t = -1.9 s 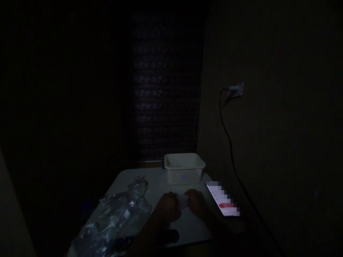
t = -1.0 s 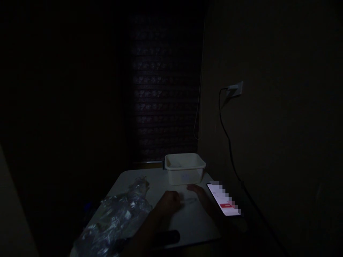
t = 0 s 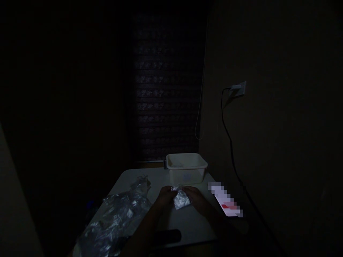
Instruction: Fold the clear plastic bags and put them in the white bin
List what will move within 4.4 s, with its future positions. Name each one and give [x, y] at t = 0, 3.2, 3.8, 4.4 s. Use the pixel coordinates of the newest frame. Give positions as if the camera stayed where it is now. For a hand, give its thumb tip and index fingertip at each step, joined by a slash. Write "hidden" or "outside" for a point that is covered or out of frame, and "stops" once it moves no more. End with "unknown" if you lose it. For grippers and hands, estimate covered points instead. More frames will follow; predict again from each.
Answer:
small folded clear plastic bag: [181, 198] hidden [196, 176] [194, 178]
left hand: [179, 193]/[178, 195] [174, 183]/[175, 182] [175, 183]/[175, 183] [177, 185]/[177, 184]
right hand: [183, 190]/[180, 191] [208, 188]/[210, 190] [205, 178]/[200, 181] [199, 174]/[199, 176]

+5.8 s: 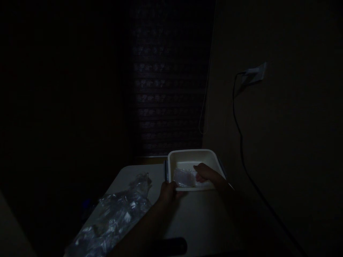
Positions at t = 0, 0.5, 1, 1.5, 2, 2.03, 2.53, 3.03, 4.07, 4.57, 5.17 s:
clear plastic bag: hidden hidden hidden hidden [143, 186] [143, 187] [146, 212] [174, 213] [180, 216] [178, 209] [178, 218]
left hand: [179, 184]/[179, 182] [178, 186]/[179, 183] [179, 181]/[179, 180] [175, 168]/[176, 169] [152, 184]/[153, 186] [150, 186]/[151, 188] [147, 193]/[149, 192] [170, 199]/[169, 199] [169, 196]/[168, 197] [166, 195]/[166, 197] [171, 198]/[169, 201]
right hand: [193, 167]/[193, 172] [181, 161]/[185, 163] unknown

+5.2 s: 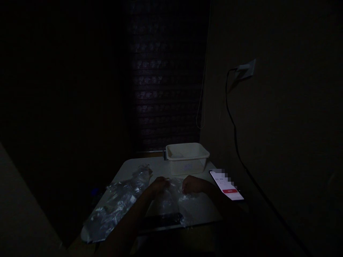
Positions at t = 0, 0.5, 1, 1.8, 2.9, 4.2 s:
clear plastic bag: [175, 198] [180, 195] [178, 197] [181, 199] [182, 195] [181, 194]
left hand: [169, 183]/[168, 186] [171, 191]/[172, 183] [167, 195]/[162, 188] [180, 221]/[183, 203] [198, 217]/[194, 202] [201, 235]/[201, 213]
right hand: [184, 194]/[184, 195] [189, 174]/[187, 170] [192, 179]/[195, 185] [193, 188]/[187, 184] [206, 188]/[197, 183] [194, 185]/[188, 179]

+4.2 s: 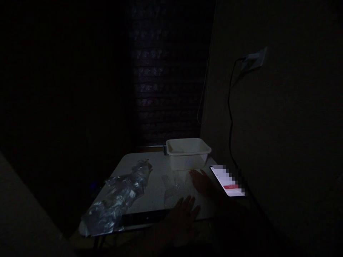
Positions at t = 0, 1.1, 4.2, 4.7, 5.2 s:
clear plastic bag: [181, 190] [181, 193] [190, 194] [188, 196] [185, 199]
left hand: [201, 231]/[201, 209] [168, 193]/[164, 191] [212, 245]/[204, 232] outside/[204, 255] [187, 207]/[188, 204]

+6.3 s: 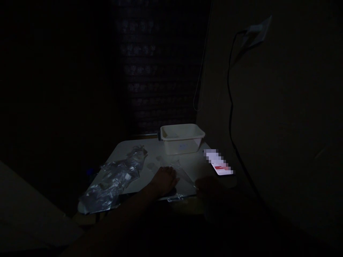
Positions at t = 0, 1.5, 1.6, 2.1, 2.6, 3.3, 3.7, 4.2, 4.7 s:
clear plastic bag: [179, 178] [178, 179] [178, 179] [176, 177] [177, 176] [172, 163] [175, 163] [173, 169] [174, 170]
left hand: [180, 180]/[175, 175] [183, 177]/[183, 168] [182, 175]/[180, 166] [169, 215]/[185, 190] [174, 190]/[179, 188] [163, 168]/[161, 175] [163, 173]/[162, 173] [160, 177]/[159, 178] [174, 181]/[173, 171]
right hand: [197, 192]/[198, 191] [187, 189]/[185, 175] [187, 190]/[186, 177] [196, 171]/[191, 166] [199, 175]/[189, 170] [184, 169]/[184, 172] [187, 169]/[188, 173] [188, 172]/[188, 173] unknown

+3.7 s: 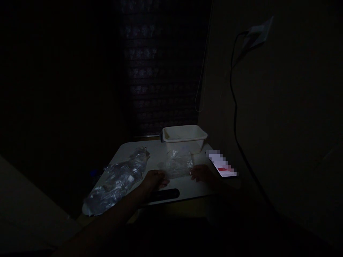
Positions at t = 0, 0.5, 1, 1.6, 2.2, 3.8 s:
clear plastic bag: [177, 165] [176, 170] stops
left hand: [166, 175]/[165, 175] [163, 178]/[162, 179] [177, 183]/[176, 173] [178, 179]/[172, 169] [177, 179]/[168, 167] [177, 189]/[178, 188]

